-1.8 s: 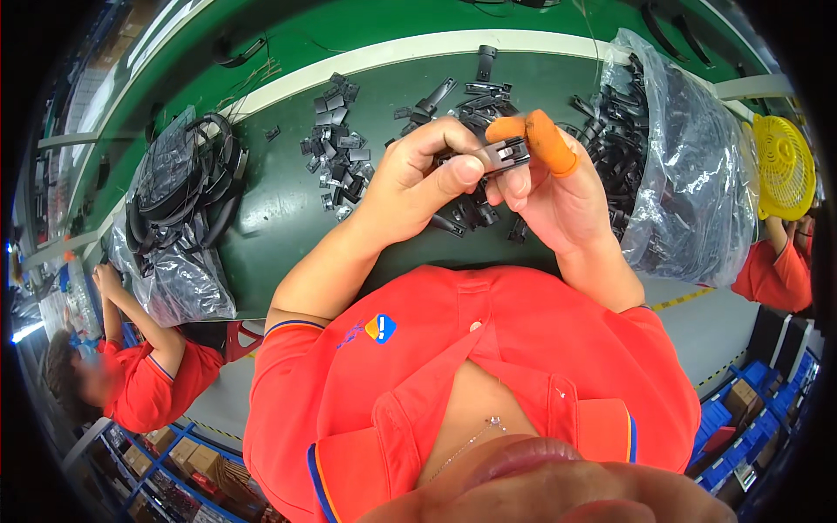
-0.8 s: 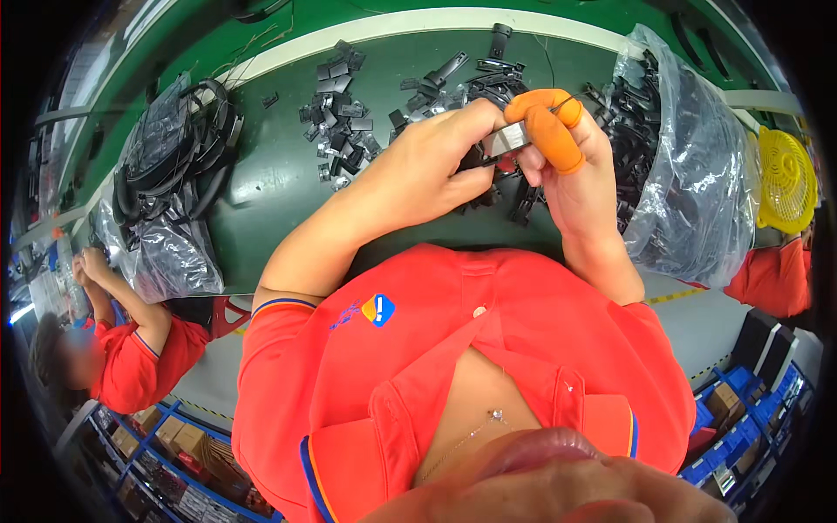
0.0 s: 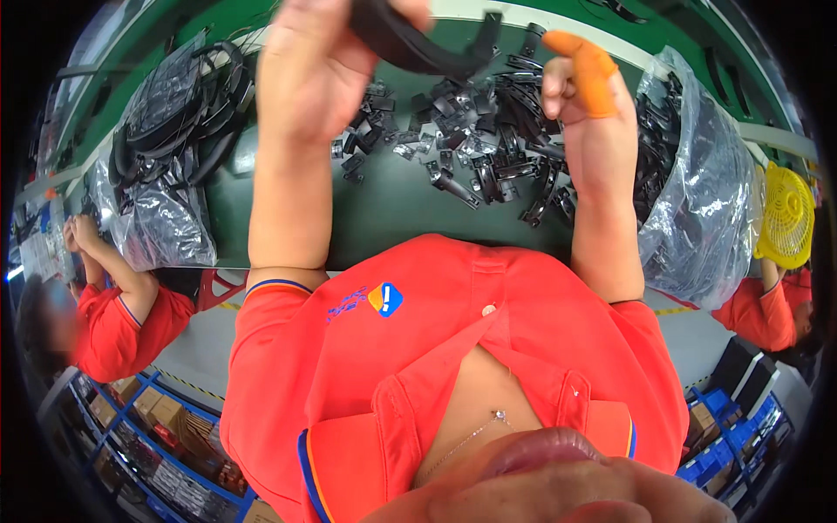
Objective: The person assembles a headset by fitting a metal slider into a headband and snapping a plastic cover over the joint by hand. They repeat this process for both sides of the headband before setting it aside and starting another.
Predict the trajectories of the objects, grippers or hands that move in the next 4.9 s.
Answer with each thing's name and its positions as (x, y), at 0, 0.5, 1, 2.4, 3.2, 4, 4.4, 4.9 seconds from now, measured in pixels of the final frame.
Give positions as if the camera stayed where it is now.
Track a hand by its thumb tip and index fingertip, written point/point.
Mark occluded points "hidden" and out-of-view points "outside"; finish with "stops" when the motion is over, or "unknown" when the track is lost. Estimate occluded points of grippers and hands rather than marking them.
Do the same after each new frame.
black headband with metal slider: (416, 50) (374, 31) (459, 19) (618, 112) (634, 146) (656, 167) (641, 179) (616, 147)
left hand: outside outside (434, 17)/outside (550, 142)/(555, 116) (545, 154)/(540, 134) (572, 200)/(563, 153) (586, 224)/(585, 180) (588, 201)/(574, 160)
right hand: (584, 61)/(543, 40) (421, 99)/(420, 80) (544, 97)/(533, 69) (556, 122)/(539, 88) (586, 109)/(567, 84) (533, 168)/(537, 130) (536, 179)/(537, 145) (576, 147)/(553, 106)

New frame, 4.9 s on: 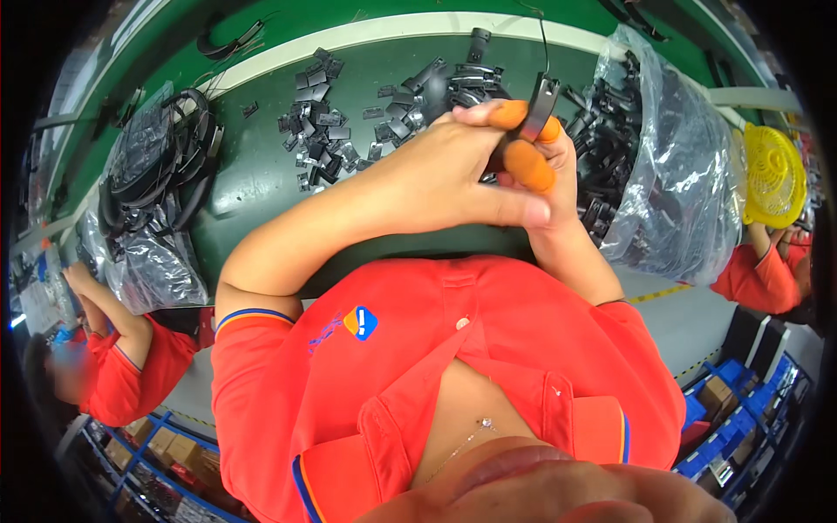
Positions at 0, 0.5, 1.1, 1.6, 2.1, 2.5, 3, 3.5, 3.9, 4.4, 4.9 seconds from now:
black headband with metal slider: (507, 146) (465, 142) (471, 154) (510, 75) outside stops
black headband with metal slider: hidden hidden hidden outside outside outside outside outside (422, 61) (360, 218) (416, 131)
long curved black strip: hidden hidden hidden hidden hidden hidden (722, 40) (663, 149) (676, 162) stops
left hand: (537, 200)/(523, 160) (500, 171)/(500, 163) (534, 219)/(540, 171) (505, 121)/(501, 96) (367, 10)/outside (390, 29)/(399, 9) outside outside (394, 45)/outside (368, 115)/(393, 47) (396, 87)/(441, 84)
right hand: (515, 148)/(488, 111) (536, 159)/(501, 123) (510, 173)/(486, 115) (533, 75)/(523, 35) (673, 32)/(671, 26) (668, 38)/(666, 41) (736, 91)/(733, 75) (686, 150)/(691, 126) (521, 93)/(507, 87) (432, 72)/(421, 57) (590, 71)/(575, 57)

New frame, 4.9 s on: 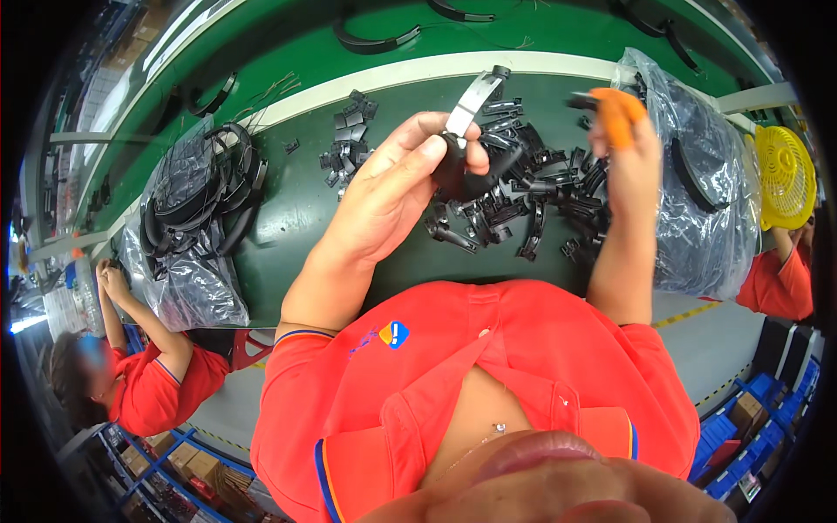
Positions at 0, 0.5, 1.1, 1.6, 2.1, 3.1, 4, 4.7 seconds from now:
black headband with metal slider: (454, 173) (478, 201) (480, 203) (481, 201) (478, 186) (493, 200) (352, 192) (313, 150)
curved black plastic slider cover: (585, 102) (519, 152) (523, 162) (523, 156) (509, 158) hidden hidden hidden
left hand: (435, 133)/(472, 128) (452, 139)/(487, 129) (469, 143)/(493, 148) (469, 142)/(492, 148) (468, 143)/(485, 148) (508, 214)/(509, 180) (260, 148)/(319, 98) (203, 121)/(229, 55)
right hand: (601, 103)/(588, 90) (526, 158)/(525, 126) (579, 135)/(498, 153) (570, 148)/(553, 131) (574, 149)/(528, 132) (535, 163)/(521, 152) (557, 102)/(523, 96) (452, 139)/(439, 128)

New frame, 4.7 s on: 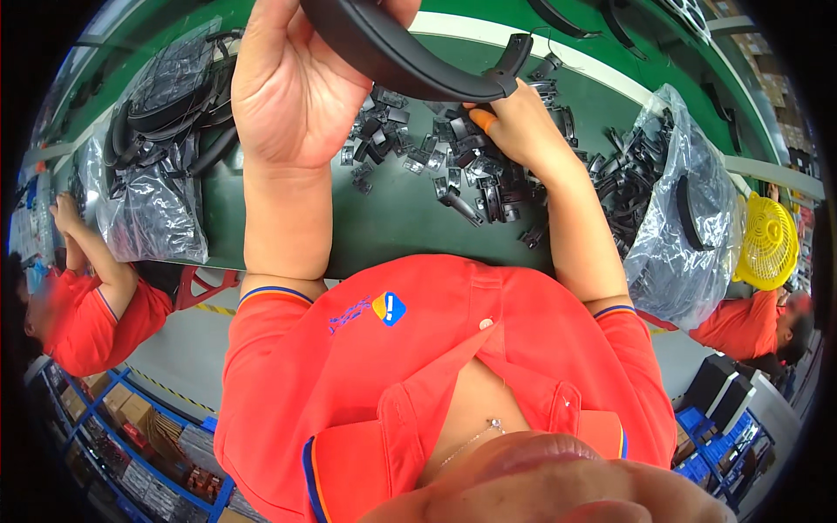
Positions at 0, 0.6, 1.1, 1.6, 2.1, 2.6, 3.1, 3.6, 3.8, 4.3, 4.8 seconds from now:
black headband with metal slider: (392, 59) (555, 133) (558, 141) (562, 154) (550, 160) (551, 181) (542, 196) (568, 188) (568, 187) (524, 157) hidden
left hand: outside (553, 146)/(558, 107) (551, 162)/(555, 120) (555, 177)/(568, 151) (556, 172)/(557, 154) (571, 213)/(568, 174) (572, 254)/(576, 211) (583, 246)/(589, 188) (574, 224)/(576, 187) (511, 170)/(524, 148) outside
right hand: (483, 108)/(473, 94) (604, 157)/(611, 137) (583, 158)/(592, 125) (571, 153)/(556, 118) (573, 160)/(552, 127) (537, 189)/(552, 146) (530, 204)/(533, 171) (588, 193)/(569, 149) (605, 201)/(577, 152) (566, 172)/(551, 126) (569, 171)/(564, 143)

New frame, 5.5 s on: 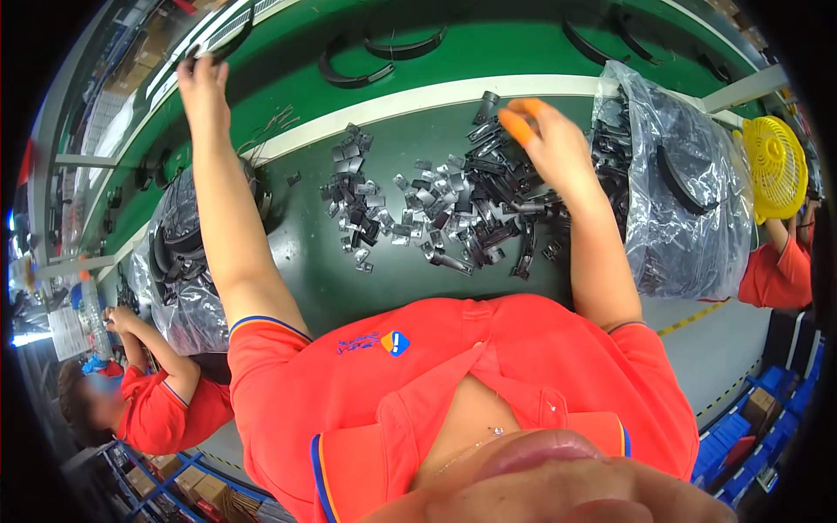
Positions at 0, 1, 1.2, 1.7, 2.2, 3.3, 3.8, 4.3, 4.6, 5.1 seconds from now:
black headband with metal slider: (225, 47) (433, 198) (442, 204) (448, 233) (458, 232) (476, 210) (480, 210) (479, 210) (480, 223) (478, 235)
curved black plastic slider cover: hidden (676, 148) (658, 172) (492, 183) (501, 186) (501, 195) hidden hidden hidden hidden
left hand: (209, 54)/(201, 49) (404, 154)/(442, 139) (412, 164)/(445, 154) (435, 174)/(470, 156) (449, 181)/(478, 182) (457, 185)/(475, 184) (474, 198)/(480, 214) (475, 195)/(484, 214) (498, 233)/(494, 202) (494, 250)/(503, 223)
right hand: (512, 118)/(522, 110) (695, 154)/(688, 133) (684, 180)/(672, 148) (506, 184)/(505, 154) (551, 165)/(507, 165) (549, 177)/(522, 170) (538, 184)/(498, 178) (532, 183)/(495, 181) (510, 187)/(501, 179) (521, 189)/(506, 186)

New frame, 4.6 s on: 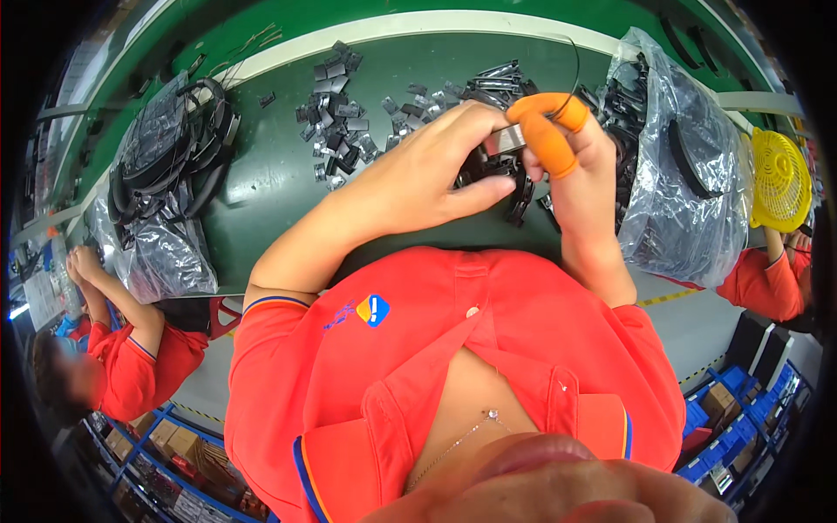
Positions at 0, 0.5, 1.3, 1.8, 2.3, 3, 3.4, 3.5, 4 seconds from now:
black headband with metal slider: (484, 154) (479, 168) (309, 62) (313, 63) (386, 64) (474, 103) (497, 117) stops
small black plastic cap: hidden hidden hidden hidden (512, 68) (488, 105) hidden hidden hidden
left hand: (503, 169)/(502, 133) (498, 188)/(510, 158) (213, 33)/outside (244, 23)/outside (368, 57)/(390, 16) (484, 129)/(470, 74) (498, 149)/(502, 106) (500, 148)/(508, 109) (507, 134)/(512, 114)
right hand: (525, 117)/(514, 108) (537, 122)/(518, 117) (421, 82)/(416, 69) (387, 106)/(384, 88) (515, 76)/(511, 56) (495, 123)/(504, 85) (497, 105)/(472, 73) (497, 109)/(477, 76) (514, 110)/(490, 83)

